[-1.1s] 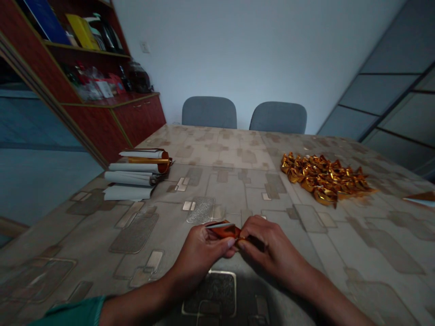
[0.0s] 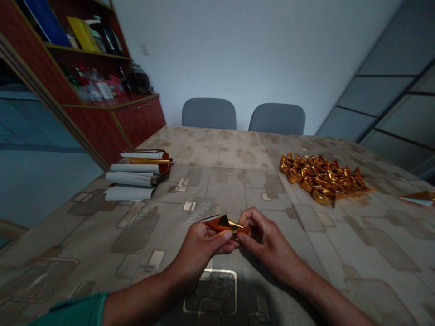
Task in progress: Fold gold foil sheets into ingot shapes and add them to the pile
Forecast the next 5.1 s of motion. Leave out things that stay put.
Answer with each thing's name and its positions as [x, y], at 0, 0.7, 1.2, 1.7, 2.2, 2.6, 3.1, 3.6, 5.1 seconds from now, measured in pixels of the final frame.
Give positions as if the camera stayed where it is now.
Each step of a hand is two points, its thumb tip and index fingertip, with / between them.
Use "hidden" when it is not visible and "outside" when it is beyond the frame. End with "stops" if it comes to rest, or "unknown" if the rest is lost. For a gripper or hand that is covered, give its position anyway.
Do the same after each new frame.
folded gold foil sheet: [225, 225] [225, 224] [225, 223] [224, 221] [225, 222] [227, 216] [232, 213] [222, 209] [231, 226]
left hand: [240, 232]/[238, 231] [239, 230]/[235, 233] [238, 229]/[235, 230] [236, 227]/[234, 228] [236, 226]/[235, 227] [232, 221]/[221, 214] [230, 227]/[238, 226] [220, 209]/[214, 208] [234, 229]/[226, 235]
right hand: [236, 234]/[241, 231] [243, 230]/[250, 238] [242, 227]/[245, 237] [240, 228]/[243, 237] [242, 226]/[245, 236] [241, 224]/[244, 232] [242, 226]/[245, 232] [255, 215]/[254, 221] [240, 234]/[242, 247]

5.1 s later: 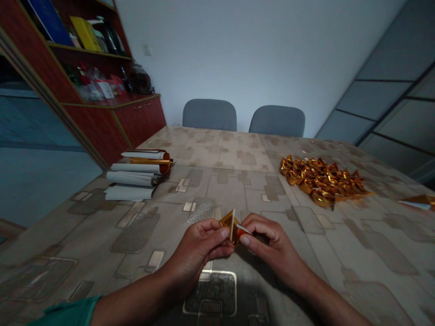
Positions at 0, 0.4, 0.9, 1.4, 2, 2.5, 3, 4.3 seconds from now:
left hand: [235, 230]/[226, 236] [237, 232]/[228, 239] [239, 238]/[232, 242] [240, 239]/[234, 242] [237, 234]/[231, 237] [236, 233]/[229, 237] [236, 232]/[230, 236] [233, 225]/[232, 229]
right hand: [240, 235]/[242, 248] [239, 232]/[248, 242] [234, 241]/[244, 249] [236, 238]/[245, 247] [240, 235]/[246, 233] [240, 233]/[245, 239] stops

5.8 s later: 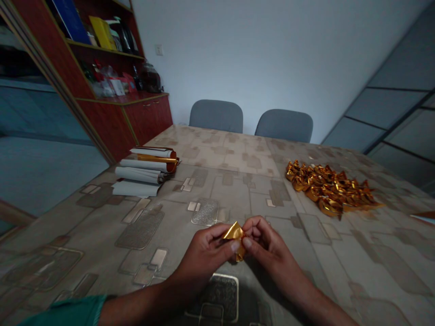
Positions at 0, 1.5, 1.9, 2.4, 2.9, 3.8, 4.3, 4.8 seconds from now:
folded gold foil sheet: [237, 238] [242, 247] [244, 249] [243, 247] [245, 250] [245, 243] [241, 245] [240, 236]
left hand: [246, 242]/[245, 233] [244, 242]/[236, 236] [244, 242]/[237, 237] [242, 240]/[240, 239] [244, 244]/[241, 242] [244, 244]/[234, 245] [244, 240]/[241, 233] [244, 238]/[234, 235]

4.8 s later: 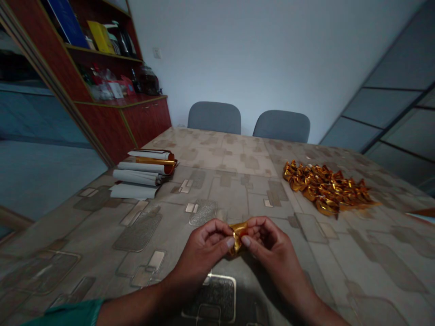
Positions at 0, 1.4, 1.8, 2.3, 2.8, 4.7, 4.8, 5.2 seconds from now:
folded gold foil sheet: [237, 237] [243, 249] [241, 258] [243, 258] [242, 258] [237, 253] [238, 253] [243, 249]
left hand: [240, 238]/[231, 236] [244, 244]/[249, 242] [243, 249]/[249, 254] [242, 248]/[244, 259] unknown
right hand: [241, 237]/[246, 233] [248, 250]/[243, 246] [247, 258]/[245, 251] [247, 259]/[249, 255] [251, 261]/[246, 260] [243, 242]/[244, 252] [243, 241]/[244, 252] [246, 239]/[245, 250]

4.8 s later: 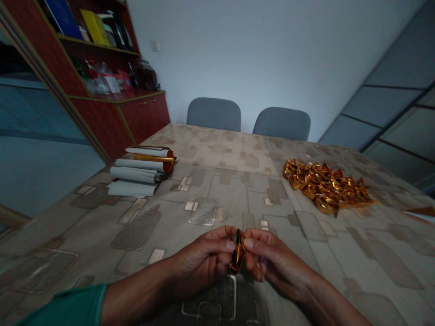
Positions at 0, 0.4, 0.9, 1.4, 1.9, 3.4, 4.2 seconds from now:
left hand: [237, 248]/[238, 242] [238, 242]/[238, 241] [240, 245]/[235, 242] [243, 245]/[237, 249] [242, 242]/[238, 244] [239, 235]/[233, 243] [244, 254]/[236, 247]
right hand: [243, 240]/[244, 250] [247, 237]/[245, 248] [243, 238]/[240, 250] [242, 241]/[244, 252] [246, 237]/[251, 259] [245, 240]/[258, 267] [243, 240]/[247, 254]

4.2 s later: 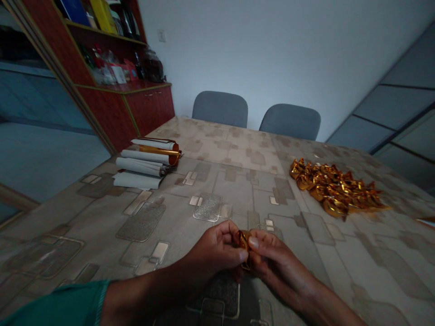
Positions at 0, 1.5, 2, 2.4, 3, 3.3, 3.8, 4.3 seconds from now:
left hand: [251, 253]/[242, 245] [249, 236]/[240, 245] [247, 236]/[239, 242] [249, 245]/[240, 243] [248, 247]/[240, 243] [248, 246]/[240, 243] [248, 242]/[239, 240] [250, 249]/[243, 246]
right hand: [250, 239]/[253, 253] [249, 239]/[251, 254] [249, 238]/[253, 253] [249, 239]/[250, 251] [248, 240]/[251, 254] [248, 240]/[249, 253] [249, 240]/[244, 251] [251, 244]/[251, 260]

